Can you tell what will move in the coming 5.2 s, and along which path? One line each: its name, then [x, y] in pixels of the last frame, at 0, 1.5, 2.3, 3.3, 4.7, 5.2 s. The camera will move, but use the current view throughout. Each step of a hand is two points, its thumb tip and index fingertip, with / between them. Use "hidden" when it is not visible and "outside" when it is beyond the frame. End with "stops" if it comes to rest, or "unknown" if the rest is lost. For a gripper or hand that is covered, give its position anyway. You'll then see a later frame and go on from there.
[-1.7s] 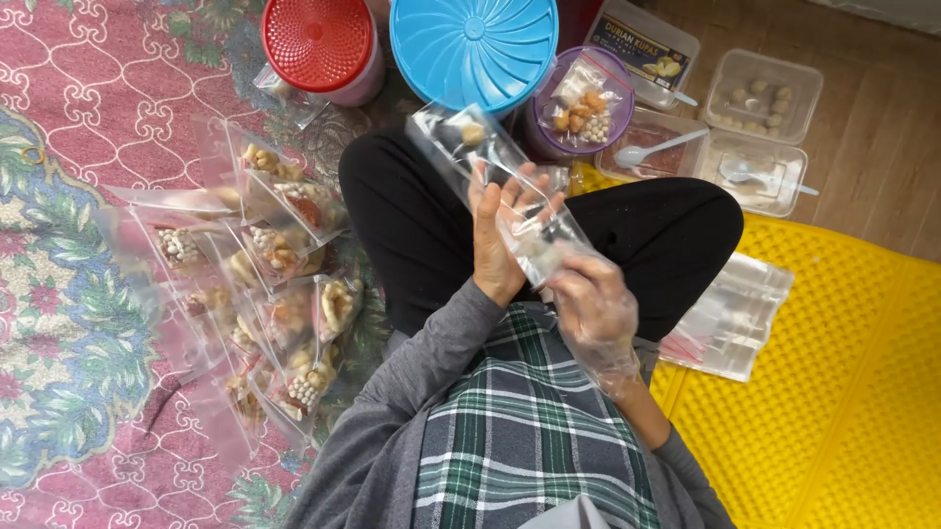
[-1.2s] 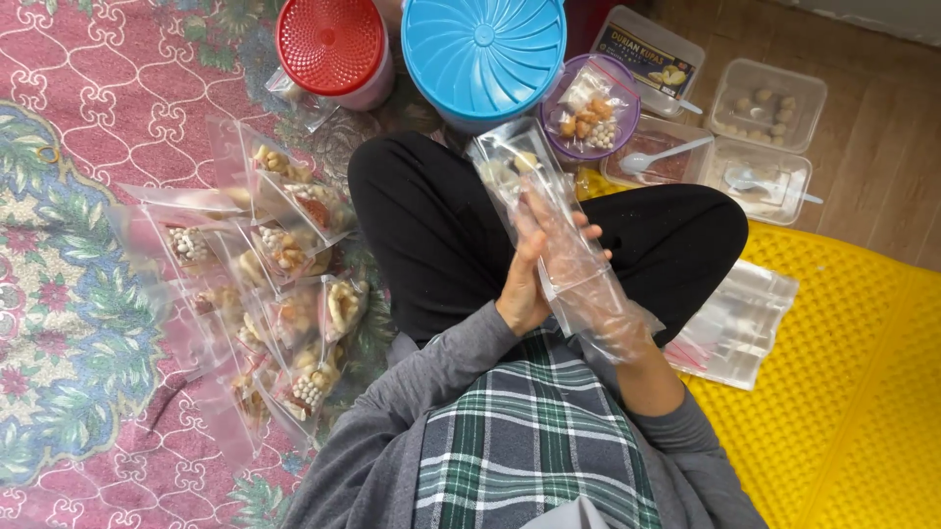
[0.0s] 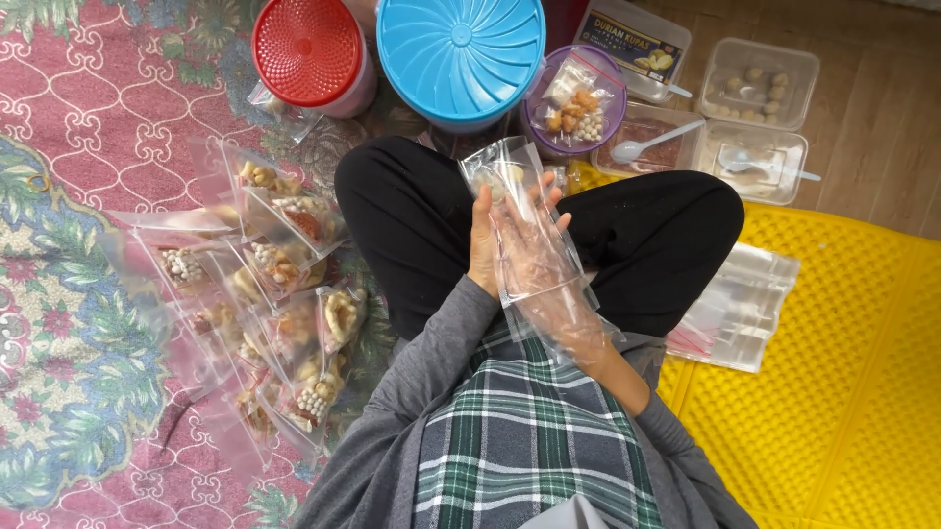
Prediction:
clear plastic bag: [526, 235] [494, 214] [493, 223] [507, 223] [524, 238] [453, 201]
small packet of orange snacks: [573, 110] [631, 245] [518, 272] [499, 219] [497, 174] [409, 133]
left hand: [488, 187]/[537, 174] [432, 167]/[461, 158] [430, 174]/[461, 159] [460, 184]/[479, 155] [486, 207]/[531, 183] [381, 165]/[420, 129]
right hand: [510, 278]/[478, 243] [674, 249]/[674, 300] [540, 314]/[516, 313] [510, 261]/[495, 233] [501, 257]/[474, 212] [529, 318]/[476, 301]

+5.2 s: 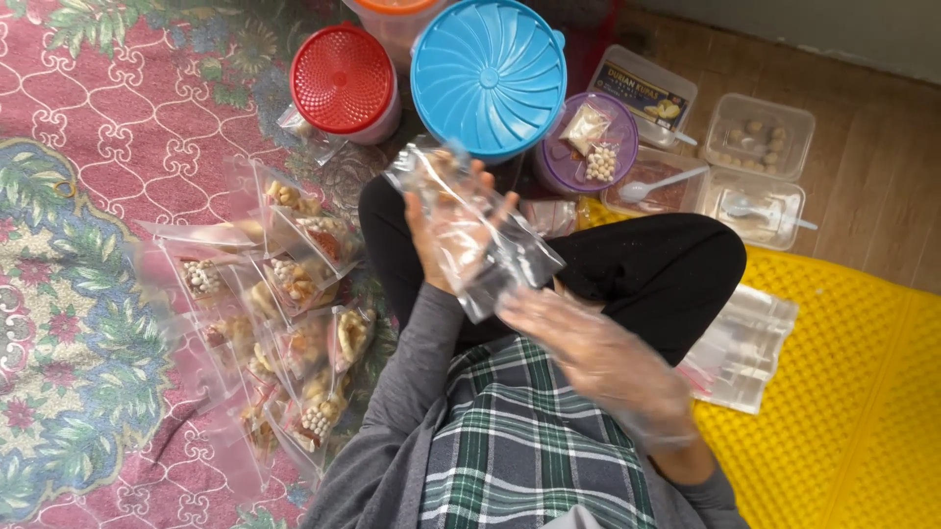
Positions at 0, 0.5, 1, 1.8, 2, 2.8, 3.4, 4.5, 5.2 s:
clear plastic bag: [473, 228] [393, 162] [385, 162] [390, 159] [392, 159] [394, 161] [423, 196] [389, 161] [392, 157]
blue round lid: [488, 78] [490, 80] outside outside stops
small packet of orange snacks: [434, 162] [351, 119] [336, 106] [344, 104] [346, 104] [355, 124] [392, 147] [345, 104] [347, 102]
pale oblong dumpling: hidden hidden hidden hidden hidden [512, 179] [430, 194] [389, 131] [395, 130]
left hand: [408, 190]/[446, 159] [312, 157]/[356, 100] [305, 162]/[347, 94] [308, 153]/[353, 96] [312, 153]/[354, 97] [330, 140]/[365, 111] [365, 181]/[405, 141] [310, 156]/[362, 100] [317, 153]/[363, 98]
right hand: [547, 342]/[498, 323] [542, 42]/[562, 40] outside [486, 74]/[491, 72] [468, 88]/[487, 92] [535, 195]/[535, 188] [470, 238]/[396, 213] [494, 83]/[493, 83] [516, 114]/[517, 118]

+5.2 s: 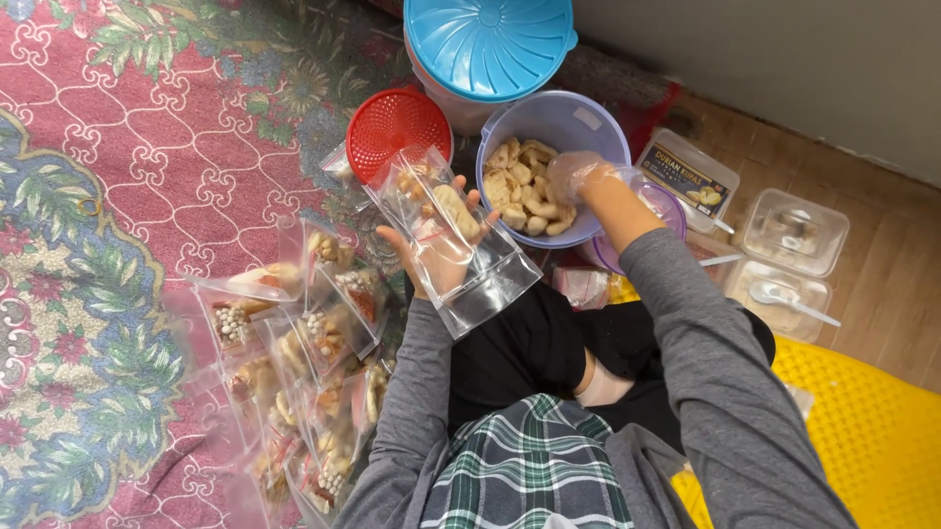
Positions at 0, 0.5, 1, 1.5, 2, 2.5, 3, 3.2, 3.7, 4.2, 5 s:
clear plastic bag: [451, 240] [454, 243] [506, 308] [515, 315] [521, 326] [518, 321] [521, 317] [527, 323] [463, 274] [432, 256] [411, 273]
blue round lid: [488, 26] [488, 26] [488, 26] [488, 26] [488, 26] [488, 26] [488, 26] [488, 26] [488, 26] [501, 26] [561, 171]
small packet of orange snacks: [413, 182] [440, 212] [471, 246] [485, 263] [486, 267] [479, 264] [483, 263] [487, 261] [407, 227] [384, 202] [353, 227]
pale oblong dumpling: [457, 213] [449, 222] [508, 274] [523, 295] [521, 297] [511, 284] [517, 280] [516, 276] [453, 232] [423, 215] [392, 232]
pale oblong dumpling: hidden [614, 241] [532, 342] [530, 347] [527, 341] [535, 317] [526, 302] [523, 298] [450, 247] [413, 228] [384, 243]
left hand: [378, 231]/[428, 177] [400, 220]/[437, 195] [446, 276]/[492, 245] [466, 296]/[504, 261] [471, 301]/[505, 267] [474, 301]/[505, 268] [481, 300]/[515, 262] [485, 303]/[511, 264] [404, 258]/[432, 216] [370, 248]/[413, 192] [336, 273]/[378, 212]
right hand: [567, 191]/[565, 193] [638, 260]/[644, 253] [558, 367]/[553, 359] [556, 381]/[540, 351] [549, 405]/[523, 368] [537, 358]/[541, 320] [534, 348]/[533, 318] [527, 357]/[515, 320] [593, 385]/[557, 368] [572, 33]/[576, 32] [610, 121]/[629, 80]

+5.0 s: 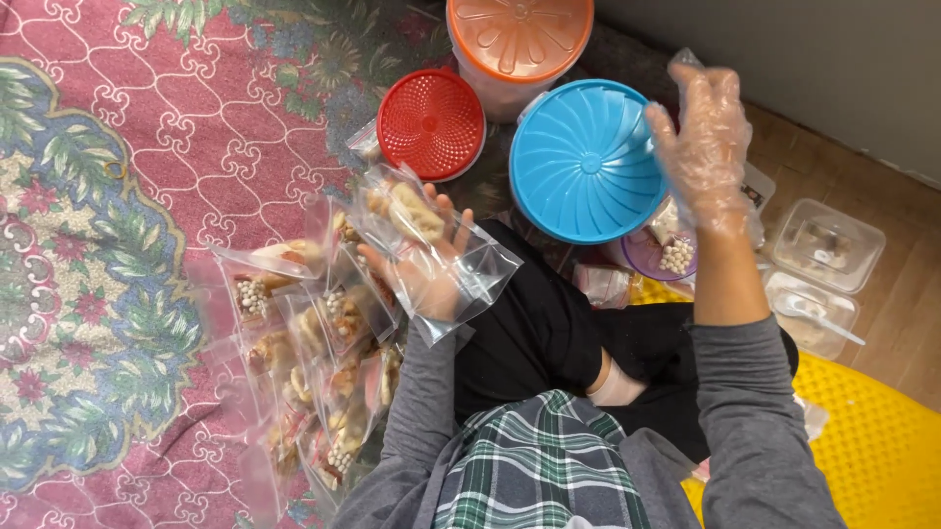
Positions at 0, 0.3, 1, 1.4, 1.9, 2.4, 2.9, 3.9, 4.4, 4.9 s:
clear plastic bag: [434, 253] [381, 265] [365, 278] [353, 272] [358, 273] [377, 260] [438, 224] [529, 294] [533, 288] [541, 292]
red round lid: [431, 123] [431, 123] [429, 133] [587, 178] [597, 173] stops
small packet of orange snacks: [379, 201] [311, 210] [291, 225] [279, 222] [283, 222] [302, 206] [364, 217] [487, 237] [499, 230] [509, 233]
pale oblong dumpling: [418, 210] [358, 218] [339, 230] [326, 225] [330, 225] [350, 213] [417, 192] [526, 256] [532, 255] [539, 258]
pale oblong dumpling: [409, 220] [346, 230] [327, 243] [316, 237] [319, 237] [338, 225] [409, 206] [516, 268] hidden hidden
round fried tofu puff: hidden hidden hidden hidden hidden hidden [565, 196] [552, 330] [548, 312] [545, 299]
left hand: [359, 248]/[406, 188] [294, 277]/[339, 197] [277, 291]/[317, 208] [267, 289]/[309, 205] [272, 286]/[311, 208] [290, 269]/[331, 196] [366, 208]/[407, 173] [489, 269]/[515, 234] [509, 266]/[526, 235] [519, 270]/[539, 244]
right hand: [654, 110]/[678, 67] [455, 170]/[447, 159] [439, 179]/[448, 176] [557, 248]/[589, 228] [428, 152]/[416, 106] [418, 142]/[425, 120] [553, 222]/[564, 167] [577, 362]/[561, 331] [575, 370]/[531, 340] [586, 369]/[557, 335]

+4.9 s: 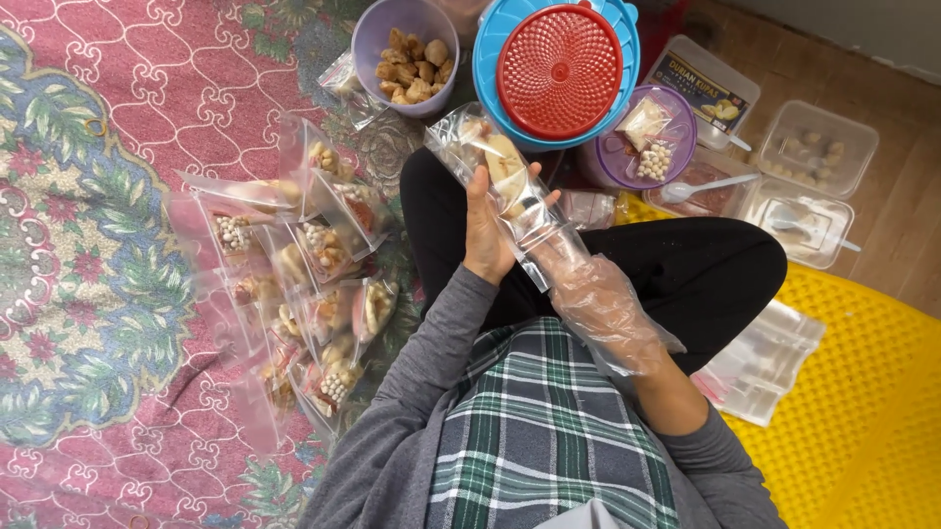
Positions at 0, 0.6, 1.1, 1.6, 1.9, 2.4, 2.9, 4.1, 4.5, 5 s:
clear plastic bag: [507, 194] [505, 203] [507, 208] [507, 209] [514, 210] [516, 210] [517, 219] [495, 191] stops
small packet of orange snacks: [470, 134] [475, 142] [480, 148] [476, 147] [479, 147] [484, 144] [482, 149] [453, 129] [444, 127] [439, 125]
pale oblong dumpling: [503, 159] [503, 172] [509, 178] [507, 173] [513, 176] [515, 173] [514, 174] [498, 148] [489, 144] [475, 141]
round fried tofu puff: [513, 203] [505, 220] [505, 216] [499, 210] [508, 216] [500, 208] [494, 202] [472, 181] [458, 177] [453, 172]
left hand: [482, 169]/[504, 147] [473, 177]/[500, 154] [477, 185]/[502, 158] [473, 187]/[501, 154] [481, 191]/[503, 156] [473, 184]/[509, 151] [477, 189]/[511, 157] [448, 158]/[489, 130] [468, 169]/[485, 141] [438, 151]/[470, 130]
right hand: [559, 273]/[526, 236] [535, 279]/[518, 240] [561, 265]/[529, 235] [551, 253]/[532, 225] [518, 266]/[515, 231] [530, 262]/[520, 227] [582, 264]/[567, 237] [530, 258]/[487, 224] [536, 239]/[487, 204] [720, 247]/[702, 234]

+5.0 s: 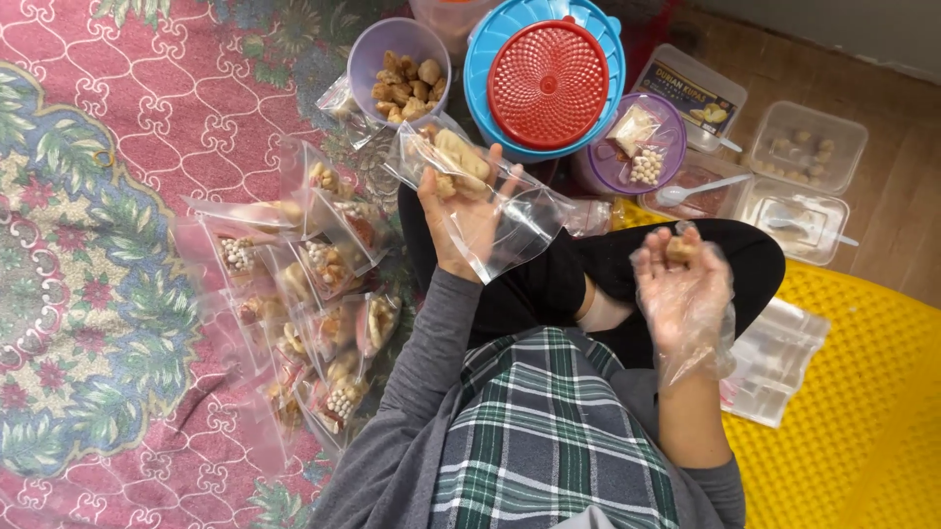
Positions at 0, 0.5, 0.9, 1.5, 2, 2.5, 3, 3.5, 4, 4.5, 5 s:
clear plastic bag: [478, 198] [492, 197] [489, 197] [495, 201] [515, 216] [476, 197] [396, 177] [356, 192] [352, 190] [352, 187] [352, 181]
red round lid: [547, 84] [547, 84] [547, 84] [547, 84] [547, 84] [547, 84] [540, 89] [413, 36] [388, 69] [374, 57] [374, 57]
small packet of orange snacks: [426, 140] [435, 150] [440, 148] [454, 152] [470, 154] [433, 134] [335, 130] [288, 145] [282, 145] [286, 144] [285, 137]
pale oblong dumpling: [462, 153] [477, 157] [480, 157] [493, 165] [503, 170] [472, 156] [378, 139] [334, 149] [329, 149] [329, 145] [329, 140]
pale oblong dumpling: [453, 168] [468, 168] [471, 169] [483, 176] [493, 179] [462, 170] [371, 154] [327, 165] [322, 163] stops
round fried tofu puff: [443, 184] [455, 183] [459, 182] [470, 189] [477, 192] [433, 174] [346, 162] [304, 177] [297, 175] [299, 172] [300, 167]
small fried tofu puff: [679, 251] [539, 247] [512, 194] [500, 200] [490, 206] [452, 196] [371, 178] [331, 190] [326, 188] [327, 185] [329, 181]
left hand: [426, 164]/[457, 143] [438, 159]/[473, 149] [442, 161]/[483, 148] [458, 177]/[496, 154] [467, 197]/[511, 173] [409, 179]/[468, 140] [325, 175]/[361, 125] [286, 197]/[308, 139] [281, 193]/[305, 137] [281, 192]/[312, 133] [280, 185]/[322, 128]
right hand: [707, 245]/[689, 233] [536, 260]/[552, 224] [551, 256]/[537, 228] [524, 247]/[488, 229] [540, 270]/[506, 253] [532, 281]/[471, 257] [553, 75]/[587, 58] [471, 38]/outside [428, 53]/[415, 43] [418, 5]/outside outside

